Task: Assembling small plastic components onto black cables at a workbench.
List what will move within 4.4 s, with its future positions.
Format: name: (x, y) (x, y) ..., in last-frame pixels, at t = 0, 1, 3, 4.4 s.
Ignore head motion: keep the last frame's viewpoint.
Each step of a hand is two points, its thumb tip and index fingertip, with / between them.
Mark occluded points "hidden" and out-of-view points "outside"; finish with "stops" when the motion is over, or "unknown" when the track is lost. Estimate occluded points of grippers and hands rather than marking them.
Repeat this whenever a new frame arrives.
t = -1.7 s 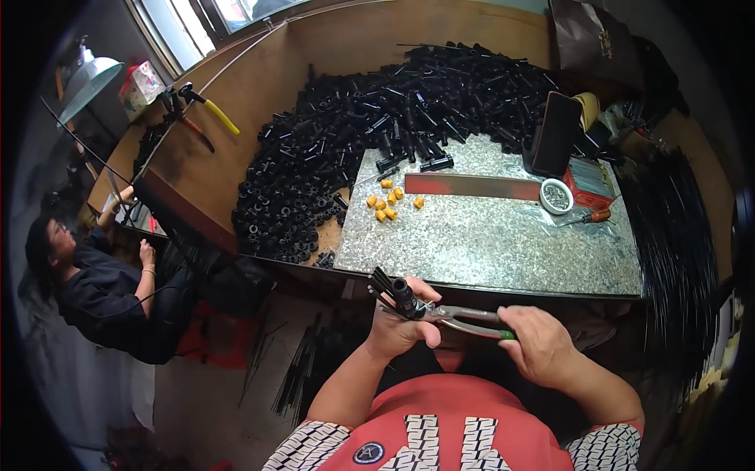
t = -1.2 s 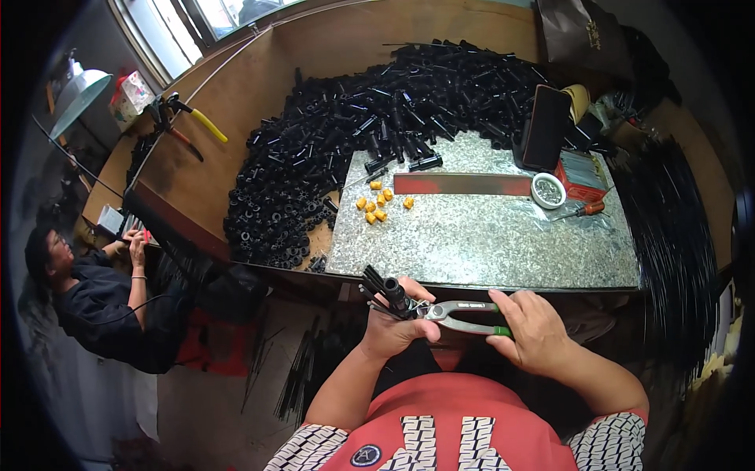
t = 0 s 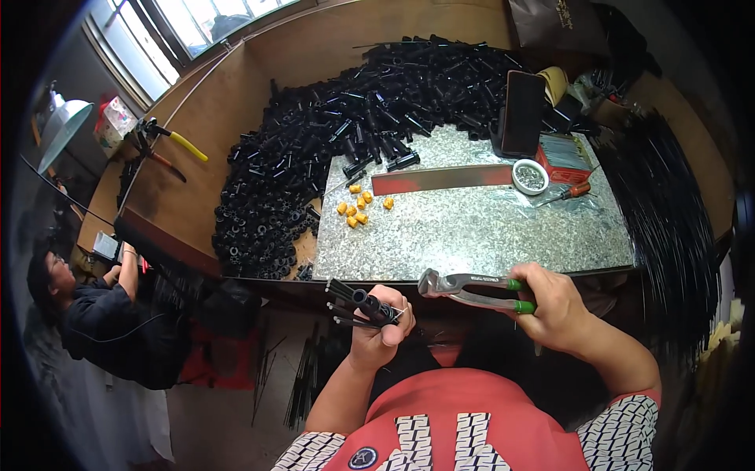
green-handled metal pincers: (481, 291) (421, 315) (479, 298) (486, 360)
bundle of black rods with plastic sleeve: (372, 309) (395, 331) (384, 302) (406, 329)
left hand: (393, 340)/(398, 311) (424, 342)/(422, 314) (436, 324)/(410, 311) (429, 364)/(442, 319)
right hand: (506, 311)/(511, 278) (439, 332)/(434, 314) (524, 268)/(533, 293) (514, 386)/(510, 385)

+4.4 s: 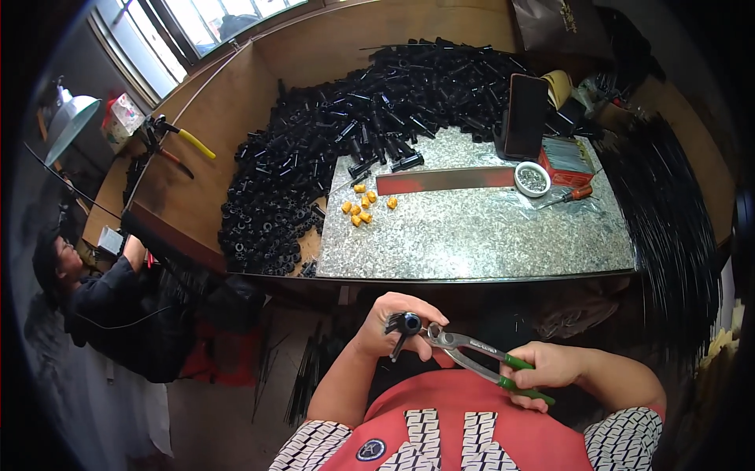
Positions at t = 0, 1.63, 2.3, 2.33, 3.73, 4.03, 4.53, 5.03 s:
green-handled metal pincers: (484, 359) (474, 318) (457, 241) (452, 231) (527, 277) (667, 441) (654, 448) (435, 320)
bundle of black rods with plastic sleeve: (405, 326) (406, 297) (367, 292) (367, 291) (356, 305) (362, 313) (352, 315) (323, 323)
left hand: (426, 361)/(440, 318) (434, 335)/(433, 296) (401, 313)/(399, 272) (400, 314)/(397, 273) (392, 318)/(387, 287) (400, 328)/(393, 295) (383, 338)/(383, 292) (345, 359)/(364, 290)
right hand: (511, 385)/(507, 385) (506, 335)/(482, 314) (466, 260)/(470, 256) (464, 245)/(467, 240) (447, 437)/(372, 412) outside outside (468, 344)/(442, 298)

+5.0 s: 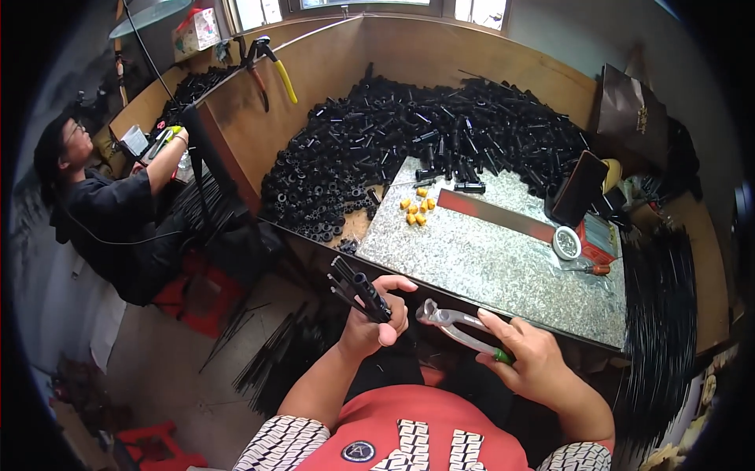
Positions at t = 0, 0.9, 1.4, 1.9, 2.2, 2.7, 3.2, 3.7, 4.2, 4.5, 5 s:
green-handled metal pincers: (468, 331) (572, 226) (564, 233) (570, 226) (512, 275) (469, 329) (480, 325) (471, 328) stops
bundle of black rods with plastic sleeve: (367, 299) (364, 294) (380, 288) (396, 285) (394, 297) (416, 321) (412, 322) (411, 320) (409, 317) stops
left hand: (383, 340)/(412, 283) (398, 326)/(403, 277) (416, 320)/(414, 277) (429, 313)/(422, 274) (434, 331)/(421, 283) (446, 362)/(444, 295) (445, 356)/(440, 295) (438, 355)/(437, 294) (435, 350)/(435, 290) (433, 349)/(435, 290) (425, 349)/(432, 290)
right hand: (486, 361)/(486, 312) (581, 248)/(589, 248) (575, 251)/(579, 247) (579, 245)/(579, 239) (480, 293)/(476, 290) (436, 336)/(442, 321) (440, 330)/(442, 326) (428, 333)/(435, 324) stops

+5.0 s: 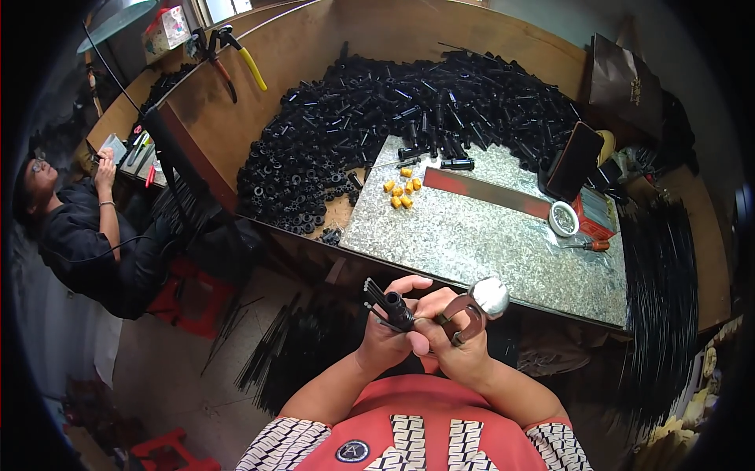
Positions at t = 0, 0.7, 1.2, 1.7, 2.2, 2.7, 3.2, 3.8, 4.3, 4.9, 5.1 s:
green-handled metal pincers: (465, 318) (447, 317) (455, 325) (468, 320) (475, 326) (485, 328) (486, 340) (491, 339) (488, 338) (496, 265) (511, 267)
bundle of black rods with plastic sleeve: (394, 311) (356, 299) (382, 304) (396, 302) (395, 303) (381, 305) (402, 317) (391, 312) (391, 315) (297, 275) (304, 271)
left hand: (418, 347)/(422, 279) (386, 339)/(405, 277) (416, 346)/(426, 289) (443, 338)/(429, 288) (448, 331)/(428, 300) (425, 350)/(421, 298) (446, 360)/(433, 306) (426, 360)/(423, 299) (439, 336)/(425, 317) (246, 275)/(314, 246) (240, 262)/(308, 238)
right hand: (422, 321)/(421, 318) (484, 333)/(471, 295) (499, 325)/(480, 294) (516, 321)/(495, 288) (513, 335)/(492, 292) (513, 341)/(491, 301) (515, 347)/(490, 311) (523, 345)/(498, 310) (509, 347)/(491, 309) (495, 297)/(509, 258) (433, 381)/(429, 362)

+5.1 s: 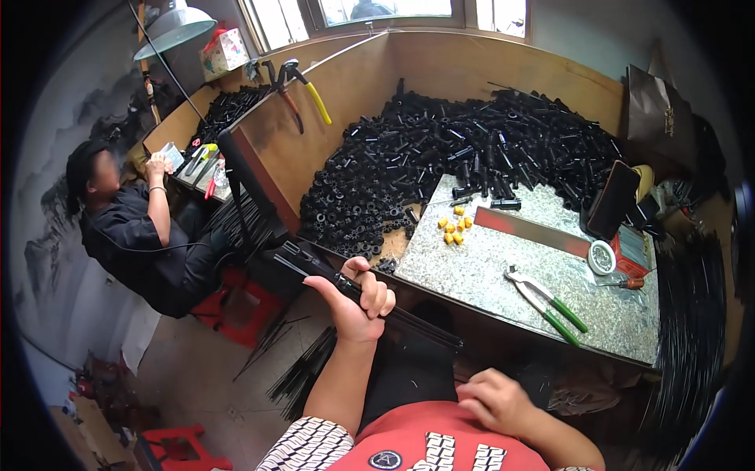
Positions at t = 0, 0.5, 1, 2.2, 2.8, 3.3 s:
bundle of black rods with plastic sleeve: (360, 294) (546, 372) (529, 344) (541, 320) (549, 300) (552, 300)
left hand: (301, 281)/(366, 266) (409, 299)/(480, 308) (501, 359)/(500, 333) (557, 293)/(554, 281) (412, 229)/(412, 224) (402, 232)/(404, 226)
right hand: (465, 405)/(463, 388) (569, 399)/(555, 362) (480, 374)/(492, 375) (532, 312)/(538, 310) (553, 286)/(549, 290) (557, 281)/(552, 287)

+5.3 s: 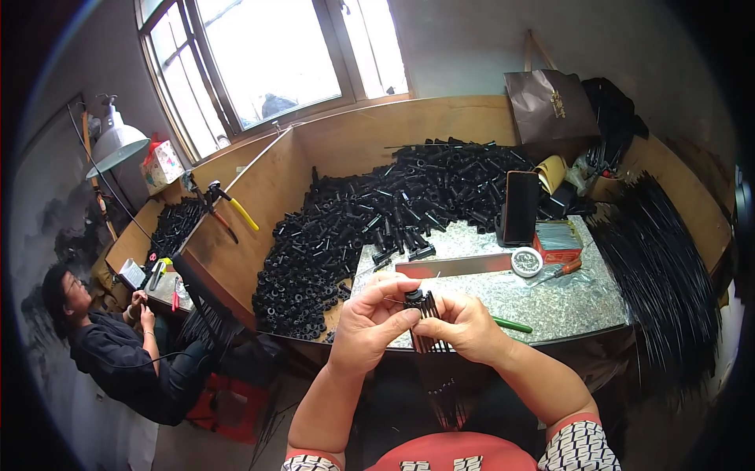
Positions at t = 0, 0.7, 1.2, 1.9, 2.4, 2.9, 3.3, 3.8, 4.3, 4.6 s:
bundle of black rods with plastic sleeve: (433, 347) (430, 347) (429, 346) (420, 352) (412, 365) (419, 346) (371, 359) (360, 375) (363, 378) (364, 382)
small black plastic notched ring: (413, 297) (411, 296) (410, 295) (406, 309) (398, 335) (391, 301) (351, 338) (347, 359) (345, 363) (341, 369)
left hand: (417, 317)/(417, 283) (412, 312)/(415, 281) (409, 310)/(409, 284) (399, 325)/(401, 303) (377, 345)/(387, 324) (394, 312)/(384, 292) (361, 346)/(349, 324) (355, 366)/(346, 345) (364, 357)/(351, 350) (358, 359)/(349, 358)
right hand: (418, 323)/(427, 333) (416, 321)/(423, 329) (415, 321)/(420, 329) (414, 333)/(413, 334) (404, 362)/(403, 363) (395, 337)/(407, 335) (366, 361)/(377, 354) (362, 373)/(375, 367) (363, 372)/(377, 368) (375, 384)/(379, 373)

